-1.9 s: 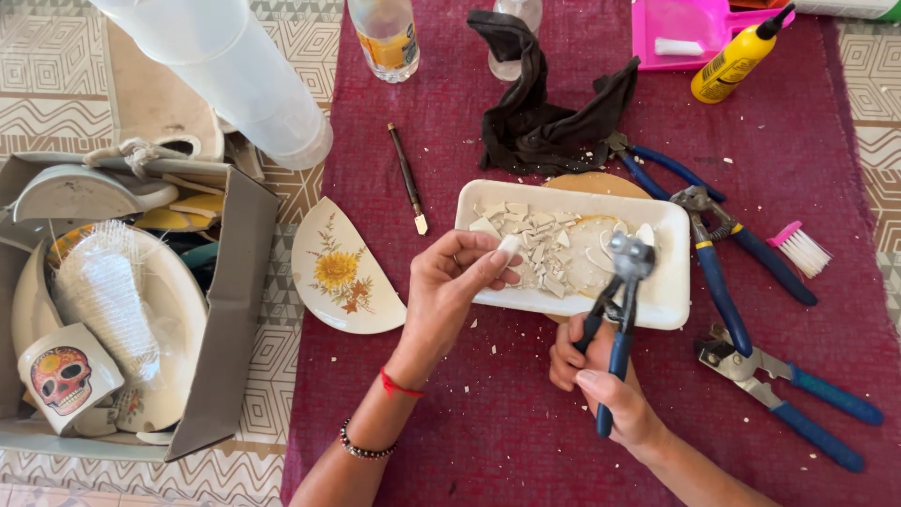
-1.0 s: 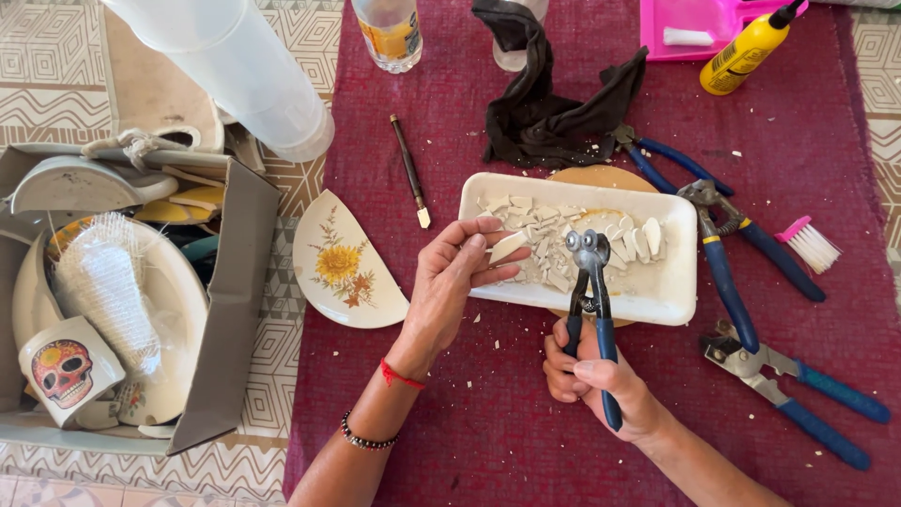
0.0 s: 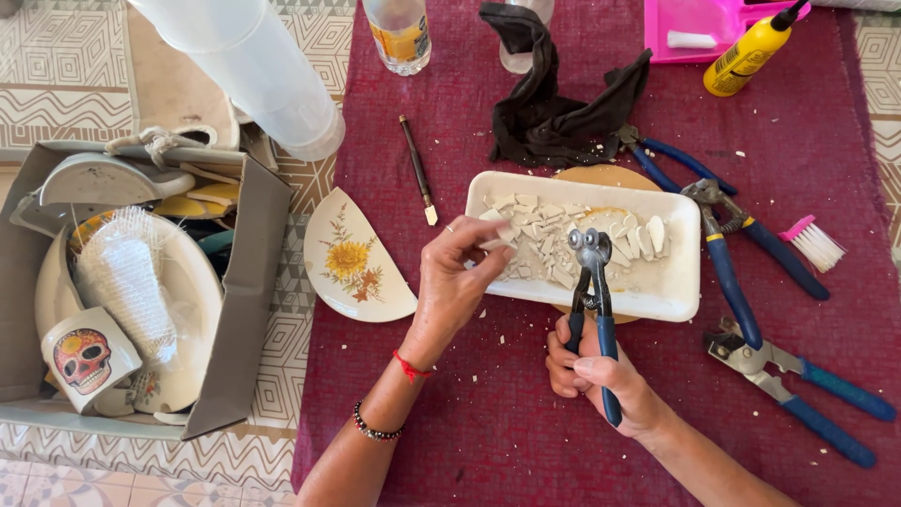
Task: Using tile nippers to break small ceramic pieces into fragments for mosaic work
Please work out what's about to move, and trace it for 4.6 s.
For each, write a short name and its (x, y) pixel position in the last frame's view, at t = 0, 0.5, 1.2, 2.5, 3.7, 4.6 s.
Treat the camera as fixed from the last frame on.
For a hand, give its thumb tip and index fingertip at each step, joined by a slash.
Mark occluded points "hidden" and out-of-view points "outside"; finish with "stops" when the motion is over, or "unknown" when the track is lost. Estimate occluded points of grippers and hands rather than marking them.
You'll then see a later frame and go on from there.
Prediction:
left hand: (511, 249)/(511, 224) (497, 234)/(485, 216) (491, 232)/(482, 217) (517, 253)/(493, 217) (484, 233)/(495, 213) (493, 238)/(502, 221)

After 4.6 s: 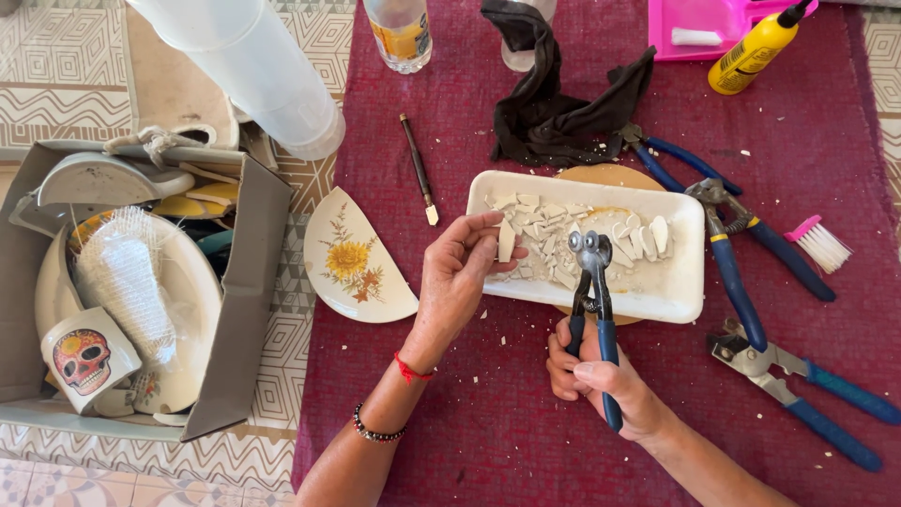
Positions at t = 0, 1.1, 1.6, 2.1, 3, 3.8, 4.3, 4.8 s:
blue-handled wheeled tile nippers: (594, 306) (594, 305) (594, 306) (594, 307) (594, 306) (568, 327) stops
small white ceramic shard: (505, 241) (505, 236) (504, 236) (503, 235) (505, 241) (519, 259) (525, 262) (525, 264)
left hand: (494, 238)/(503, 221) (513, 249)/(503, 212) (513, 250)/(499, 214) (512, 248)/(510, 224) (513, 249)/(510, 239) (524, 257)/(529, 250) (531, 264)/(538, 256) (532, 265)/(540, 254)
right hand: (575, 368)/(565, 347) (573, 367)/(565, 347) (574, 368)/(565, 347) (573, 369)/(564, 348) (574, 368)/(564, 347) (567, 395)/(556, 372) stops

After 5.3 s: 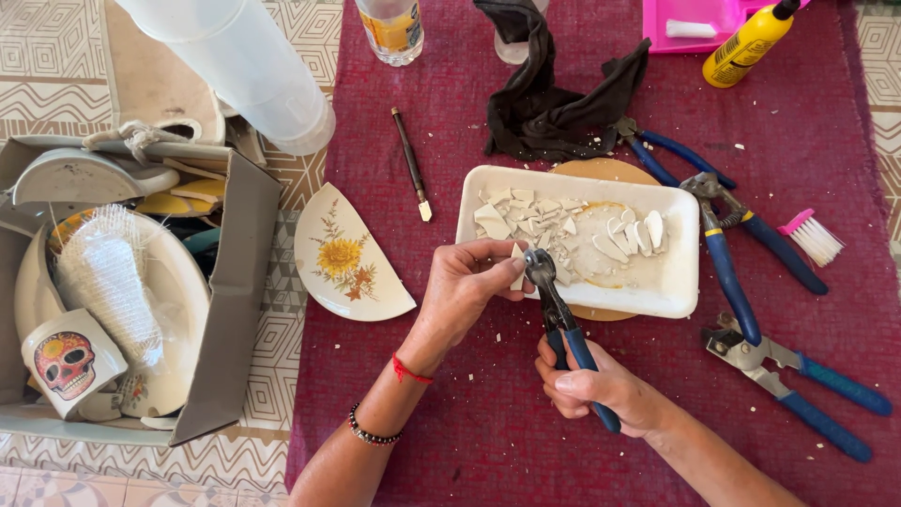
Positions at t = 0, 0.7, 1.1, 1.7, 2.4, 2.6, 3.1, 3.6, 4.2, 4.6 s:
left hand: (523, 261)/(530, 252) (523, 261)/(530, 251) (522, 262)/(532, 252) (523, 266)/(531, 250) (520, 266)/(529, 252) (523, 267)/(532, 253) (521, 267)/(530, 250) (517, 258)/(525, 239) (514, 256)/(502, 236) (511, 248)/(508, 240)

